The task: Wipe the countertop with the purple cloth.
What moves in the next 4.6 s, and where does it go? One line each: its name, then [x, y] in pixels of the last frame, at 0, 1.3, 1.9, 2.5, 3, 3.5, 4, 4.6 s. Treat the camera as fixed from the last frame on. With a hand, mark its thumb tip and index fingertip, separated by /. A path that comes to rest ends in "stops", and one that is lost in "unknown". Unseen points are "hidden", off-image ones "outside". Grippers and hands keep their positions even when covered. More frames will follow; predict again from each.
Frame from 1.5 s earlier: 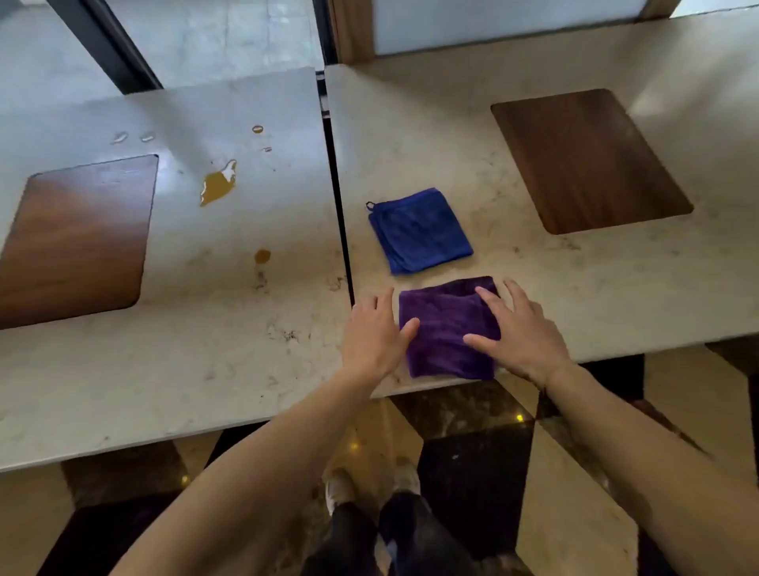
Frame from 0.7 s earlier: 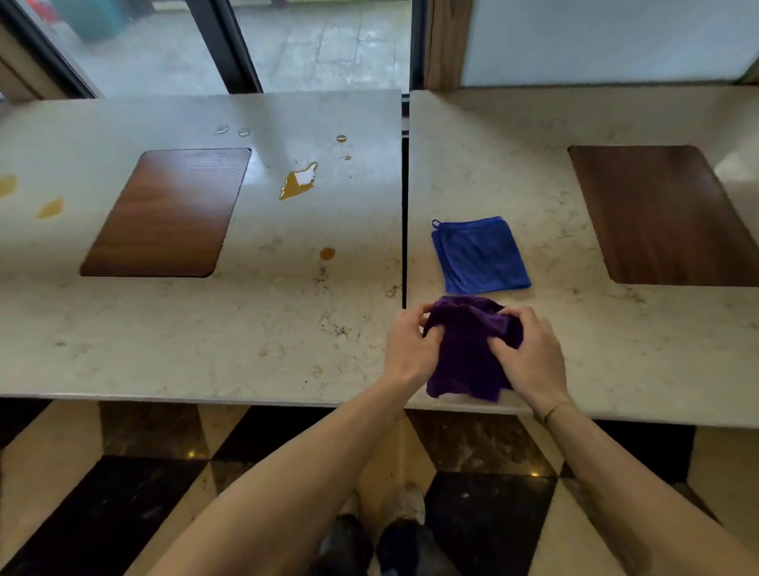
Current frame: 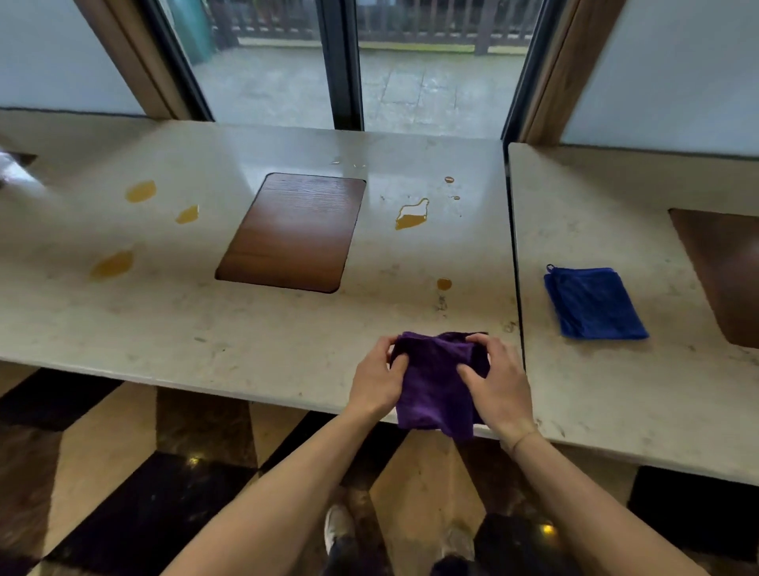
purple cloth: [440, 382] [445, 376] [412, 285] [450, 266] [472, 151] [432, 200] [385, 356] [408, 196]
left hand: [403, 348]/[406, 337] [329, 285]/[324, 261] [330, 282]/[324, 260] [327, 239]/[318, 225] [330, 233]/[323, 223] stops
right hand: [458, 362]/[468, 336] [398, 382]/[416, 350] [378, 296]/[382, 271] [417, 268]/[433, 246] [442, 148]/[452, 140] [408, 213]/[407, 196] [334, 368]/[350, 335] [379, 193]/[391, 178]

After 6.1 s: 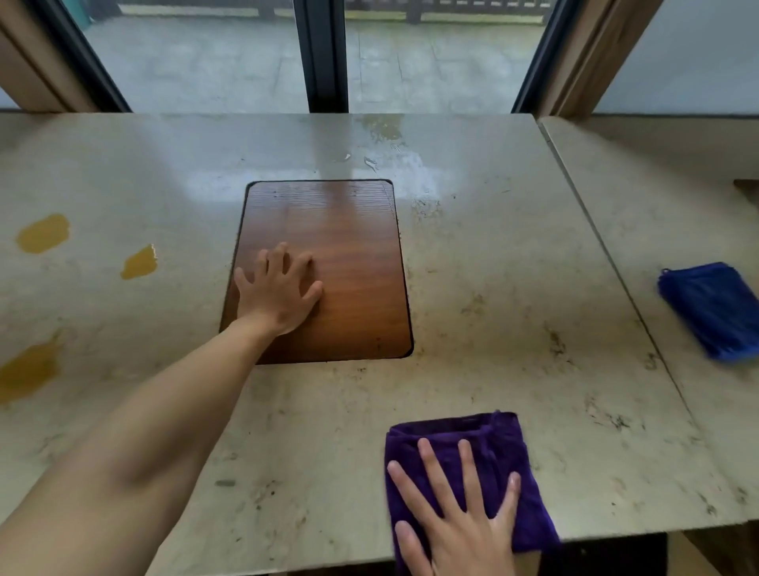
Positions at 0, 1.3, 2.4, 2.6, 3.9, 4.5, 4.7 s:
purple cloth: [466, 488] [344, 135] [328, 422] [330, 286] [285, 370] [248, 340] [266, 255]
left hand: [321, 283]/[308, 256] [310, 232]/[305, 203] [230, 289]/[225, 258] [229, 289]/[224, 258] [229, 286]/[224, 255] [206, 252]/[215, 233] [170, 194]/[172, 172]
right hand: [400, 542]/[396, 469] [311, 153]/[305, 135] [260, 429]/[274, 391] [280, 295]/[286, 265] [230, 414]/[227, 369] [194, 342]/[205, 304] [221, 247]/[230, 221]

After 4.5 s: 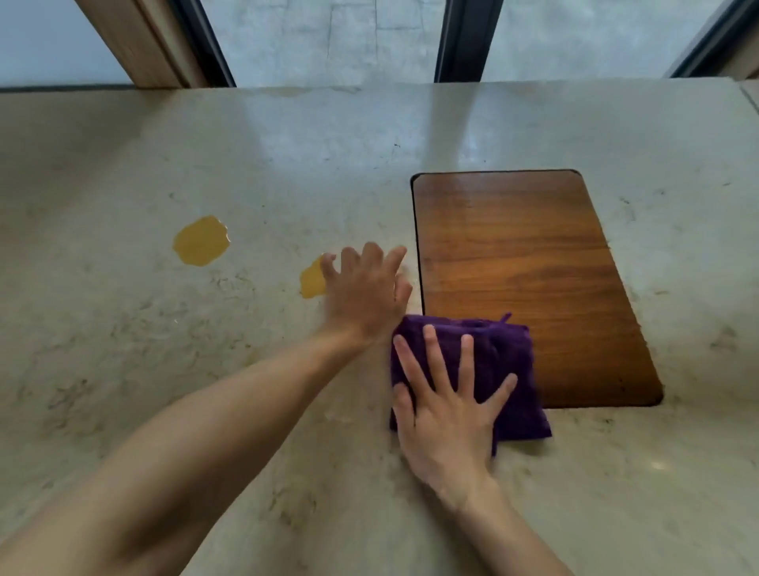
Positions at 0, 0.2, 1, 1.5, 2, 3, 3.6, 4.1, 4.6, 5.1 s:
purple cloth: [467, 379] [460, 270] [389, 122] [395, 400] outside [320, 112] [285, 357] outside [289, 260] [273, 107]
left hand: [395, 266]/[393, 241] [330, 191]/[325, 163] [320, 185]/[309, 153] [273, 223]/[268, 191] [184, 353]/[190, 302] [200, 362]/[196, 308] [187, 353]/[192, 303] [190, 353]/[192, 304] [182, 349]/[195, 310] [191, 353]/[198, 310]
right hand: [401, 377]/[403, 331] [405, 259]/[407, 226] [352, 146]/[341, 122] [340, 428]/[335, 378] [288, 567]/[305, 500] [278, 125]/[278, 107] [240, 384]/[241, 339] [119, 568]/[143, 503] [244, 247]/[249, 214] [233, 113]/[232, 93]

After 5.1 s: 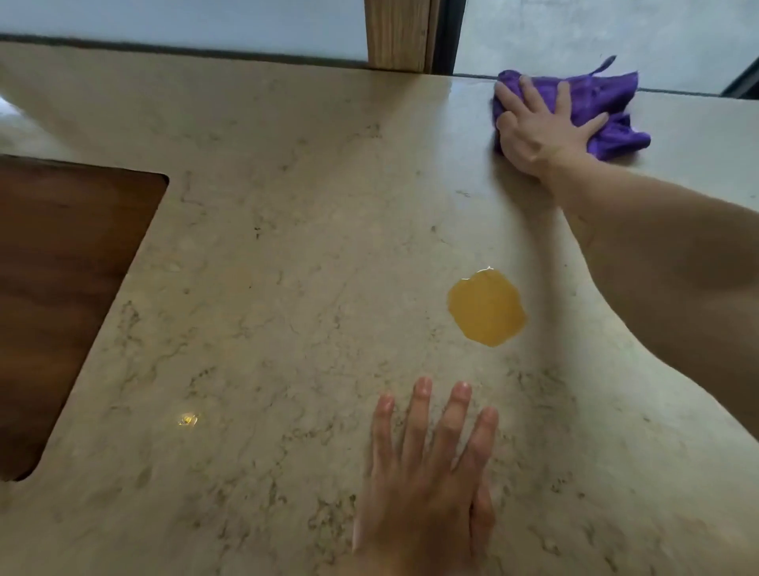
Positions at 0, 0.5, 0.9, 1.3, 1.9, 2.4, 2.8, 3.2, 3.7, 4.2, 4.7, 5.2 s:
purple cloth: [568, 115] [522, 317] outside outside [477, 109] [350, 419] outside outside [491, 162] [330, 133] outside [137, 557]
left hand: [475, 473]/[480, 409] [442, 476]/[443, 438] [271, 411]/[272, 353] [270, 310]/[269, 248] [261, 303]/[267, 244] [234, 297]/[235, 261] [127, 411]/[141, 361] [148, 340]/[160, 287] [182, 321]/[204, 262] [176, 310]/[197, 251] [128, 345]/[134, 297] [120, 301]/[129, 251]
right hand: [508, 117]/[501, 88] [462, 350]/[442, 298] outside [326, 550]/[342, 475] [411, 106]/[417, 81] [292, 438]/[279, 376] outside [190, 564]/[210, 486] [432, 134]/[445, 104] [280, 146]/[279, 114] outside outside/[67, 502]

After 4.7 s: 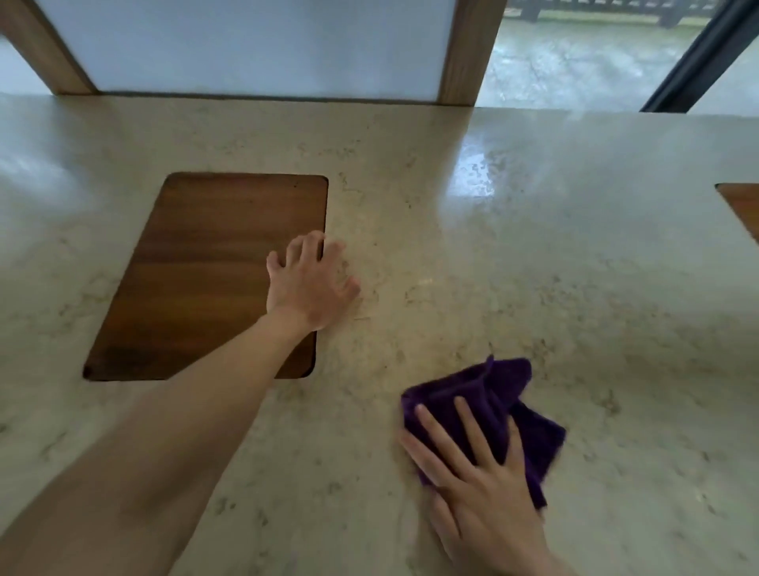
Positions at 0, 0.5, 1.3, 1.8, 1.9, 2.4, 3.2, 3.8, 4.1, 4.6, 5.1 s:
purple cloth: [480, 430] [428, 399] [369, 141] [395, 382] [400, 471] [406, 574] outside hidden hidden hidden hidden
left hand: [353, 280]/[340, 252] [328, 257]/[318, 226] [318, 251]/[303, 227] [305, 320]/[297, 298] [308, 376]/[304, 347] [336, 545]/[324, 500] outside unknown
right hand: [426, 510]/[404, 448] [364, 441]/[352, 383] [339, 163]/[322, 145] [344, 440]/[324, 386] [342, 530]/[322, 461] outside/[372, 523] outside unknown

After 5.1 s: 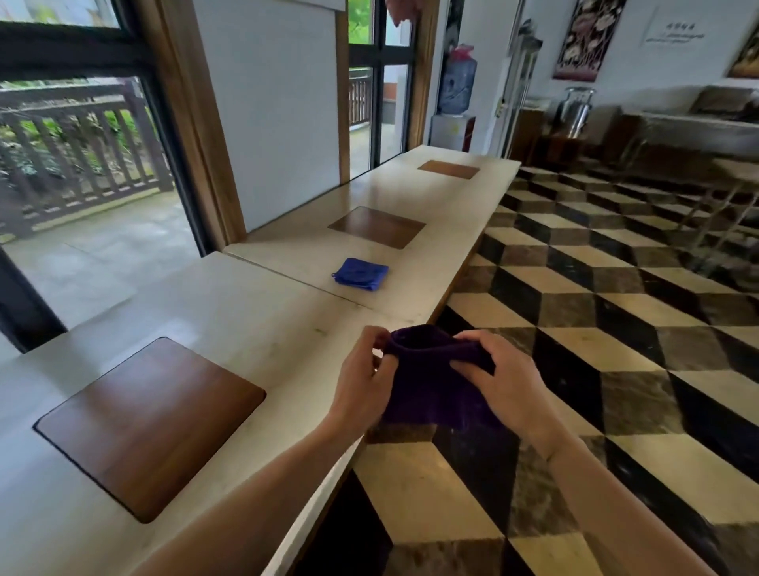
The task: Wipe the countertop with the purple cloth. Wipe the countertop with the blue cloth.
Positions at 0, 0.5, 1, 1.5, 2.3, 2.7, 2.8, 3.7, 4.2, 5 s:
purple cloth: [436, 379] [471, 293] [452, 249] [410, 230] [420, 251] [419, 284] stops
blue cloth: [361, 274] [361, 274] [361, 274] [361, 274] [361, 274] [361, 274] [361, 274] [365, 264] [369, 267] [379, 295]
left hand: [386, 348]/[397, 339] [438, 273]/[443, 265] [421, 244]/[425, 239] [383, 233]/[384, 226] [395, 261]/[392, 258] [398, 293]/[395, 292] [398, 296]/[393, 296] [362, 270]/[358, 269] [365, 277]/[355, 275] [364, 309]/[358, 302]
right hand: [456, 358]/[451, 336] [485, 271]/[481, 261] [453, 237]/[446, 232] [403, 221]/[398, 217] [406, 248]/[400, 249] [406, 277]/[400, 278] [406, 281]/[396, 279] [372, 261]/[364, 254] [379, 260]/[368, 253] [394, 287]/[384, 275]

